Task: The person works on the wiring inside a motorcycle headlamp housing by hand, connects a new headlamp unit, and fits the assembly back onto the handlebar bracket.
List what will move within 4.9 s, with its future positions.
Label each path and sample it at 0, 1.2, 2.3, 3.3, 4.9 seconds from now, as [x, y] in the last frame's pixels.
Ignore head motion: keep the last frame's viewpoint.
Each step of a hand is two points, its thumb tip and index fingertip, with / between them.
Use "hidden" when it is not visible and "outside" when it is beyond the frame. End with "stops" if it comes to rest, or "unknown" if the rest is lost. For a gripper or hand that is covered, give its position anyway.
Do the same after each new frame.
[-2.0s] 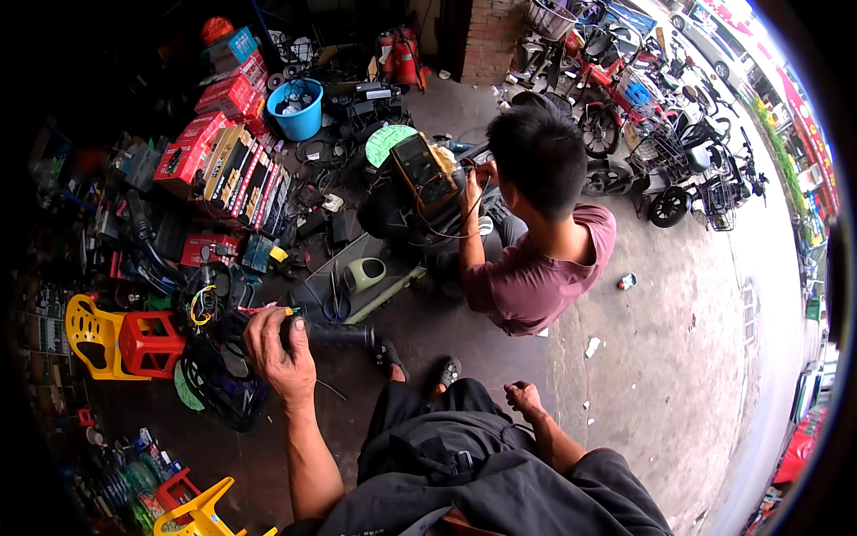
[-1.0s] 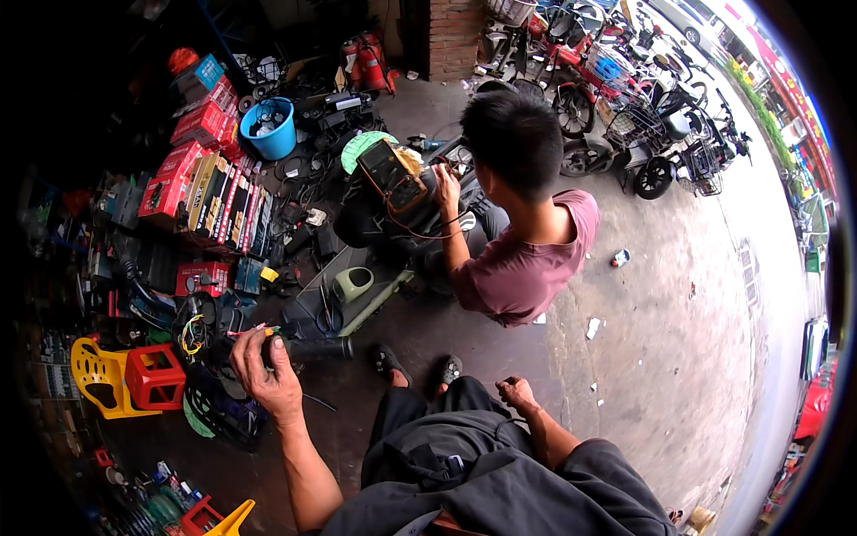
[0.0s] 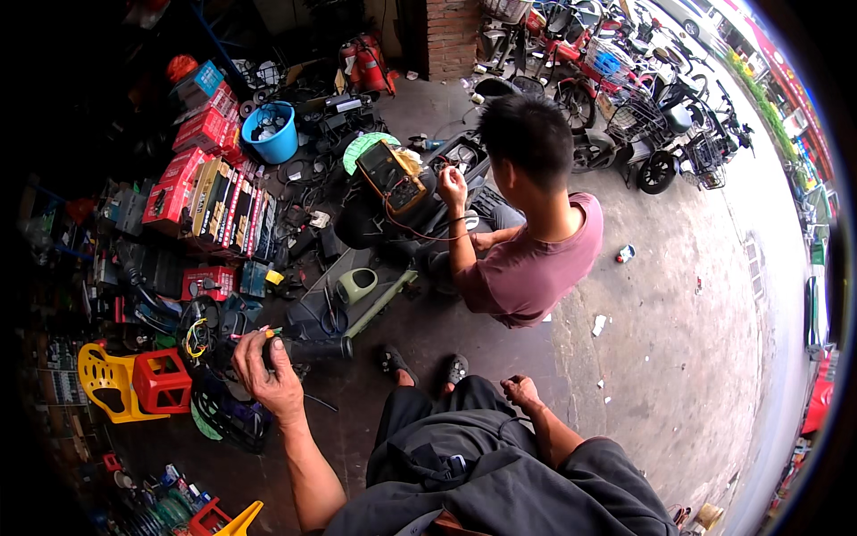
left hand: [274, 340]/[264, 332] [286, 377]/[268, 374] [217, 373]/[225, 365] stops
right hand: [501, 382]/[504, 387] [440, 305]/[445, 311] [203, 288]/[215, 278] [215, 280]/[229, 279] [203, 279]/[219, 277]

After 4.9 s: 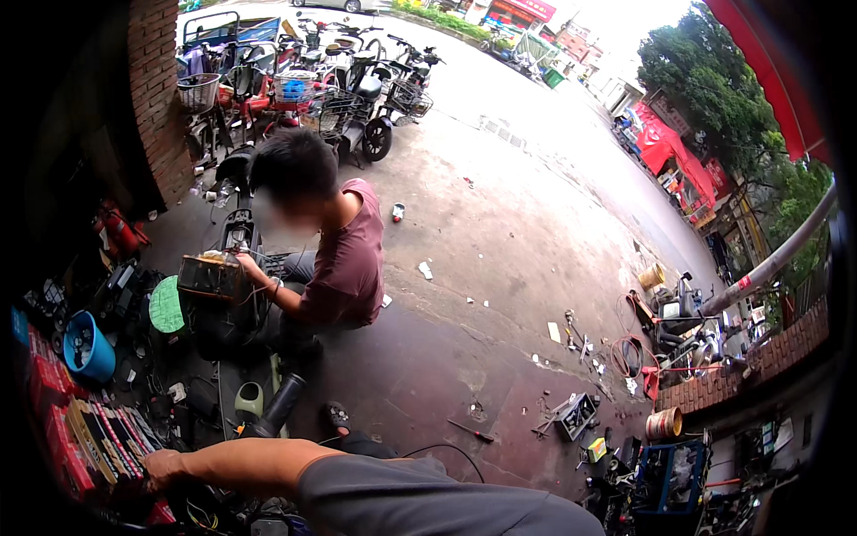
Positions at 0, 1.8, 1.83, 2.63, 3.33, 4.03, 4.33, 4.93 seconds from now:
right hand: [154, 493]/[161, 481] [153, 494]/[166, 482] [153, 493]/[166, 480] [154, 491]/[170, 477] [156, 490]/[172, 477] [155, 480]/[172, 464] stops

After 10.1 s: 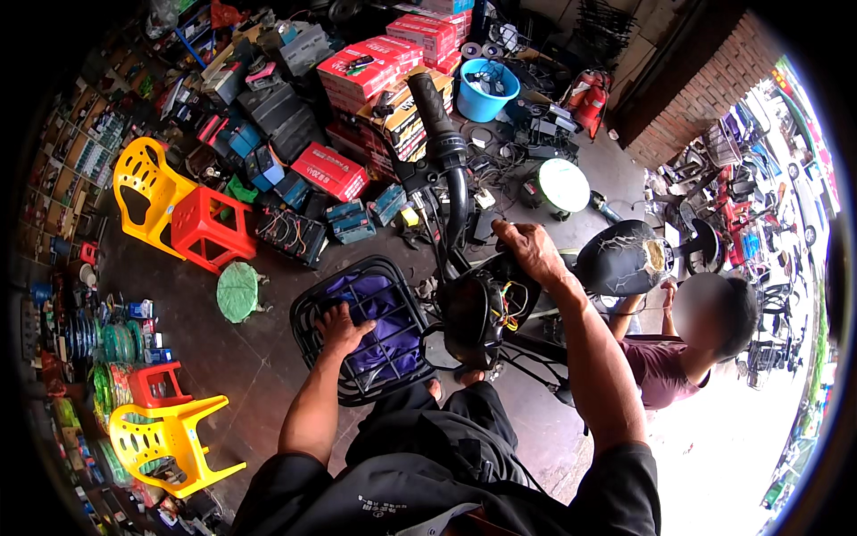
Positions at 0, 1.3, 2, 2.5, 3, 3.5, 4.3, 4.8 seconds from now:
round headlamp unit: [442, 351] [442, 351] [442, 351] [442, 351] [442, 351] [442, 351] [448, 358] [442, 387]
left hand: [374, 326]/[344, 303] [362, 325]/[333, 300] [365, 324]/[336, 303] [363, 324]/[335, 301] [359, 321]/[331, 297] [365, 322]/[339, 300] [435, 355]/[438, 346] [425, 366]/[433, 363]
right hand: [499, 224]/[506, 245] [489, 224]/[496, 245] [494, 225]/[495, 238] [489, 224]/[495, 246] [488, 223]/[498, 248] [492, 222]/[501, 242] [497, 414]/[508, 398] [444, 409]/[458, 376]

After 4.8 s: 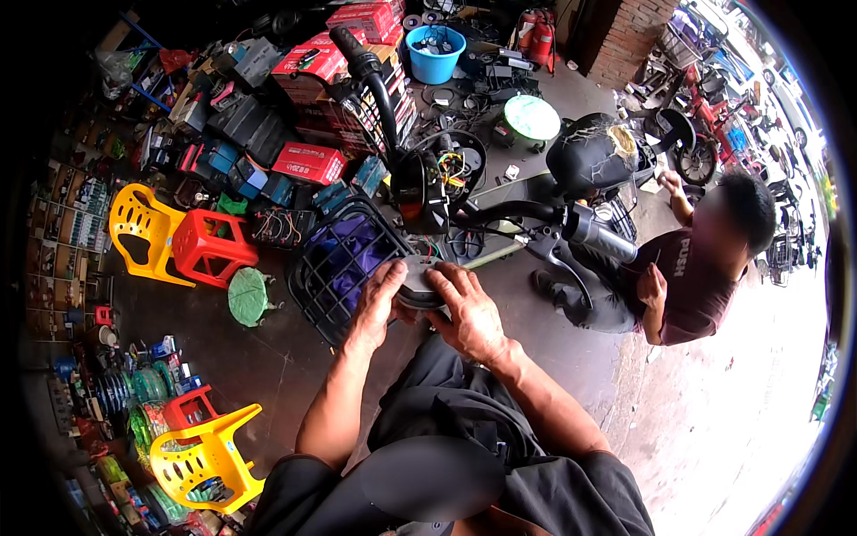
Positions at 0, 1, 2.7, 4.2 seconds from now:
round headlamp unit: [420, 283] [436, 269] [392, 275] [413, 256]
left hand: [399, 266]/[414, 270] [394, 255]/[403, 241] [366, 229]/[401, 233] [403, 265]/[400, 233]
right hand: [433, 314]/[435, 270] [479, 258]/[456, 259] [407, 245]/[415, 235] [442, 270]/[445, 248]

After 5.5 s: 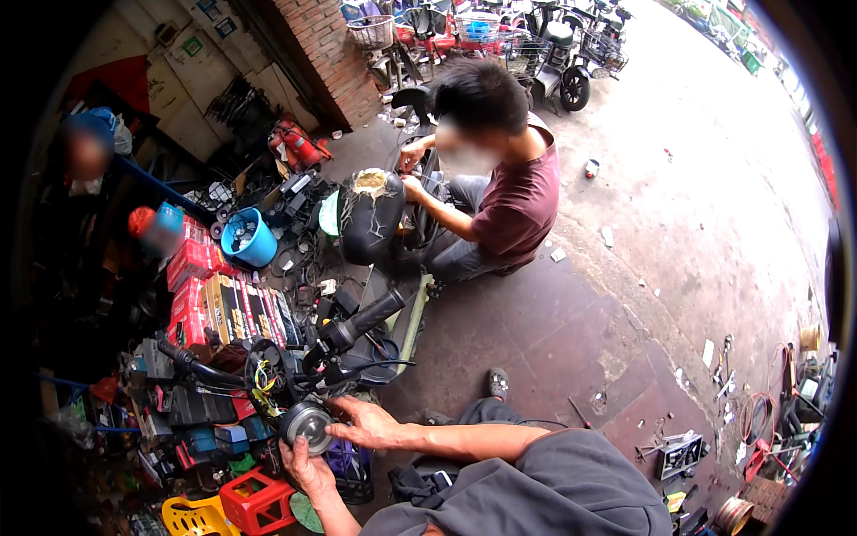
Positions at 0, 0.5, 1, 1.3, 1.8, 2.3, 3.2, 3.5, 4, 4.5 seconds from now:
left hand: [300, 439]/[289, 423] [300, 441]/[290, 423] [314, 435]/[303, 419] [321, 433]/[316, 416] [298, 452]/[302, 422] [289, 440]/[299, 410] [295, 438]/[307, 413] [300, 437]/[308, 412] [298, 438]/[308, 415] [296, 442]/[304, 420]
right hand: [329, 430]/[329, 401] [327, 427]/[328, 399] [334, 414]/[334, 390] [320, 410]/[328, 389] [263, 379]/[267, 359] [255, 336]/[269, 323] [250, 327]/[267, 334] [250, 333]/[271, 335] [252, 330]/[271, 332] [246, 339]/[265, 343]

